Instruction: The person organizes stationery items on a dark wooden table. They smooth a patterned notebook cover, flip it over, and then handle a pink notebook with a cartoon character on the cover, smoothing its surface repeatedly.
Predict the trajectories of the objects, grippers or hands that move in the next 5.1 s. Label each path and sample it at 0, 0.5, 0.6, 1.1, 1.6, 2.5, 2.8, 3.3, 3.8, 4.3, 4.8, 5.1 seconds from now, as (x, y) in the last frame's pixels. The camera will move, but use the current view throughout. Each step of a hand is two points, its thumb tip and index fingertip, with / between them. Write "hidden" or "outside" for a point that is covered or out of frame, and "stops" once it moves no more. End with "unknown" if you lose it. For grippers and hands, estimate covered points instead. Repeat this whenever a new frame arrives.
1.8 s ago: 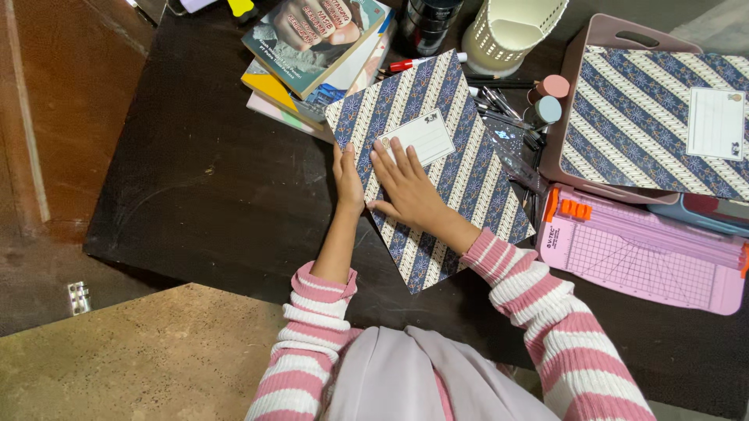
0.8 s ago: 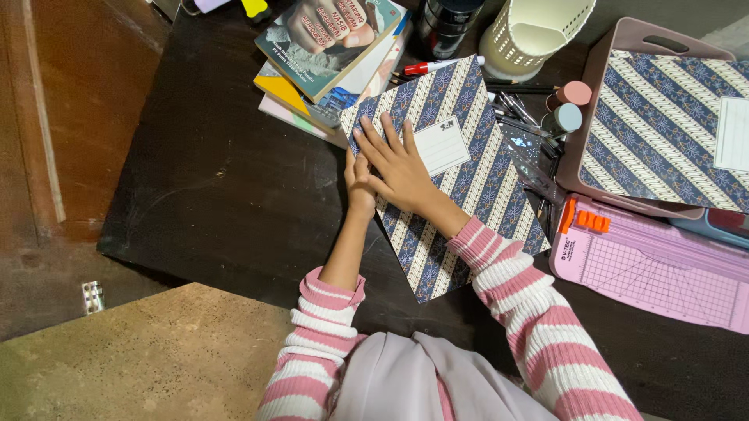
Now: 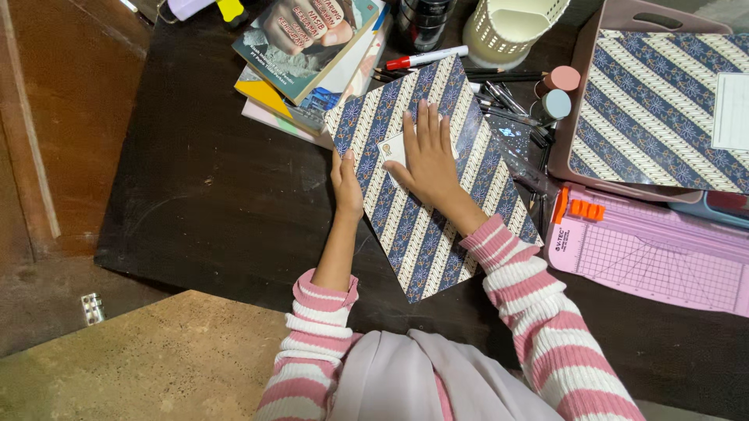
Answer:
blue and cream striped folder: (433, 175) (429, 180) (431, 183) (435, 183) (435, 181) (438, 179) (466, 182) (583, 143) (460, 167) (438, 191) (440, 183) (434, 187)
left hand: (347, 152)/(349, 134) (348, 153)/(349, 133) (348, 153)/(349, 133) (349, 154)/(350, 134) (346, 152)/(346, 132) (349, 158)/(346, 135) (363, 157)/(356, 119) (446, 181)/(441, 136) (384, 206)/(383, 188) (387, 212)/(373, 177) (489, 272)/(501, 237) (484, 274)/(495, 239)
right hand: (389, 159)/(413, 110) (440, 157)/(475, 119) (428, 178)/(461, 137) (456, 193)/(491, 154) (387, 265)/(393, 217) (382, 254)/(405, 207) (423, 243)/(441, 200) (669, 262)/(670, 214) (532, 206)/(522, 191) (486, 203)/(480, 197) stops

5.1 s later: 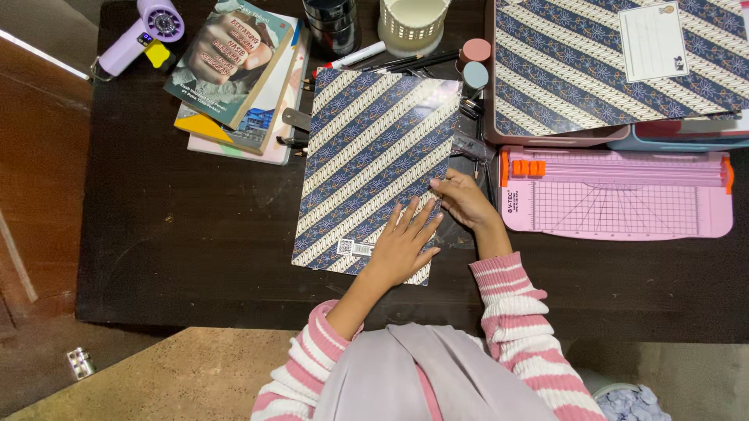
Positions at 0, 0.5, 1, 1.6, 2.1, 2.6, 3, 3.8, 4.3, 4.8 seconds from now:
left hand: (437, 250)/(440, 214) (343, 219)/(345, 195) (433, 248)/(438, 217) (382, 190)/(371, 153) (379, 176)/(384, 150) (451, 177)/(451, 139) (406, 152)/(408, 123) (433, 167)/(441, 132) (463, 156)/(466, 114) (401, 126)/(401, 93)

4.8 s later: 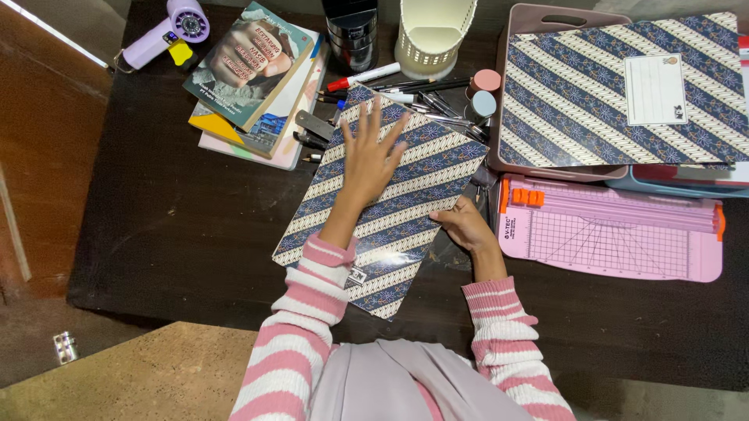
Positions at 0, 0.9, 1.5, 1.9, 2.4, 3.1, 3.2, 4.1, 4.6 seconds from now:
left hand: (405, 145)/(407, 113) (428, 199)/(448, 169) (376, 188)/(391, 166) (419, 215)/(416, 184) (346, 206)/(345, 177) (372, 236)/(379, 209) (348, 224)/(346, 195) (349, 228)/(350, 201) (413, 251)/(409, 215)

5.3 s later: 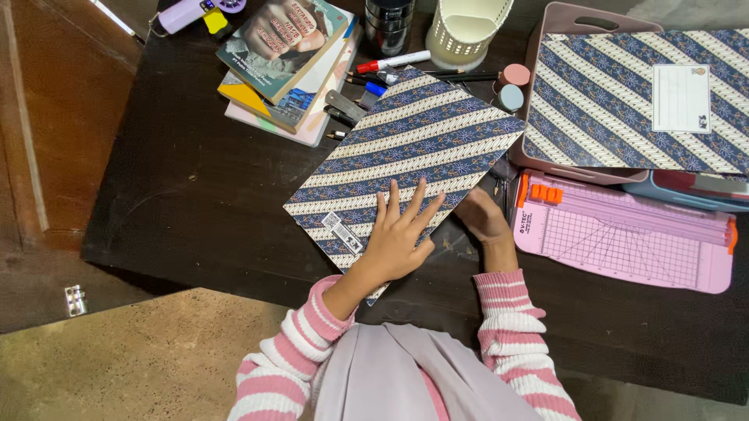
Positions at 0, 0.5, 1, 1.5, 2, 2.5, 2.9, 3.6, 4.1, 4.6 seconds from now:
blue and cream striped folder: (404, 178) (407, 170) (323, 127) (355, 130) (361, 149) (360, 155) (370, 139) (652, 115) (678, 133) (660, 121)
left hand: (430, 239)/(441, 194) (403, 253)/(420, 200) (254, 219)/(268, 173) (300, 196)/(282, 162) (303, 200)/(289, 178) (305, 207)/(294, 187) (318, 202)/(304, 182) (493, 154)/(519, 99) (574, 198)/(609, 164) (560, 181)/(574, 158)
right hand: (471, 190)/(456, 182) (419, 163)/(401, 157) (411, 164)/(415, 123) (428, 172)/(439, 139) (432, 180)/(441, 159) (434, 186)/(443, 162) (441, 184)/(449, 159) (642, 210)/(675, 200) (621, 172)/(656, 184) (601, 173)/(677, 156)

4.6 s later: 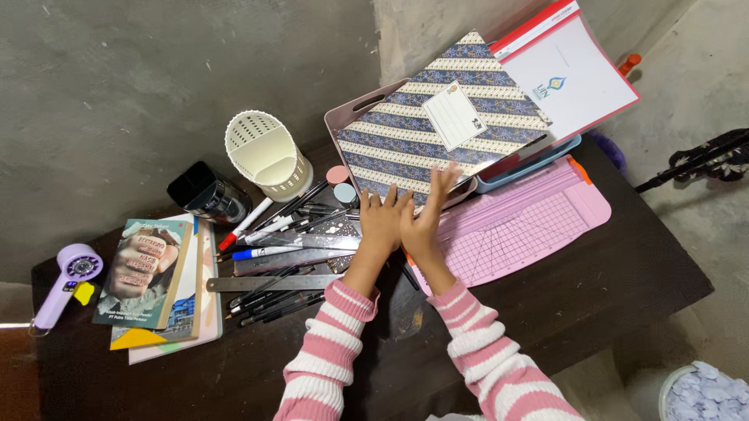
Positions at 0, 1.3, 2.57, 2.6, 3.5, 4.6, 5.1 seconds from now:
blue and cream striped folder: (439, 129) (369, 163) stops
stack of two books with teal fist cover: (145, 278) (145, 278) (142, 285) (141, 284) (130, 420) outside outside
pink cartoon notebook: (197, 336) (197, 336) (197, 336) (197, 336) (197, 336) (197, 336) (181, 269)
left hand: (410, 211)/(407, 189) (159, 319)/(129, 303) (131, 339)/(41, 367) (132, 340)/(39, 369) outside (143, 348)/(95, 348) (116, 336)/(72, 333)
right hand: (409, 201)/(434, 165) (208, 368)/(185, 345) (205, 357)/(175, 358) (206, 357)/(175, 360) (189, 362)/(165, 348) (188, 349)/(178, 332) (187, 350)/(178, 331)

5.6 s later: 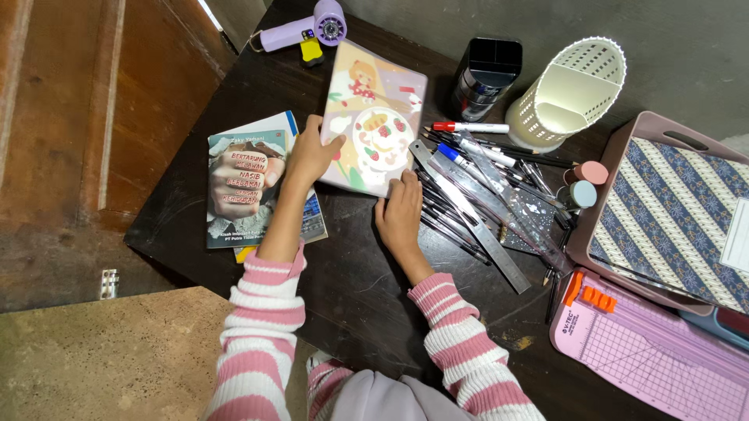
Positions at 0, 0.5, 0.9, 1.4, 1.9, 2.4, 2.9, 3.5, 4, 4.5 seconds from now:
pink cartoon notebook: (372, 119) (360, 139) (440, 224) (490, 263) (494, 266) (491, 266) (483, 261) (478, 257) (479, 258) (484, 257)
left hand: (344, 140)/(326, 127) (338, 187)/(318, 168) (402, 276)/(389, 231) (456, 269)/(454, 246) (455, 267)/(453, 248) (450, 264)/(451, 246) (453, 264)/(452, 246) (448, 262)/(448, 244) stops
right hand: (382, 199)/(393, 180) (393, 219)/(379, 190) (495, 248)/(515, 229) (542, 294)/(563, 277) (469, 285)/(504, 251) (427, 285)/(462, 247) (514, 276)/(554, 257) (478, 279)/(519, 252) (583, 295)/(555, 257) (614, 305)/(591, 265)

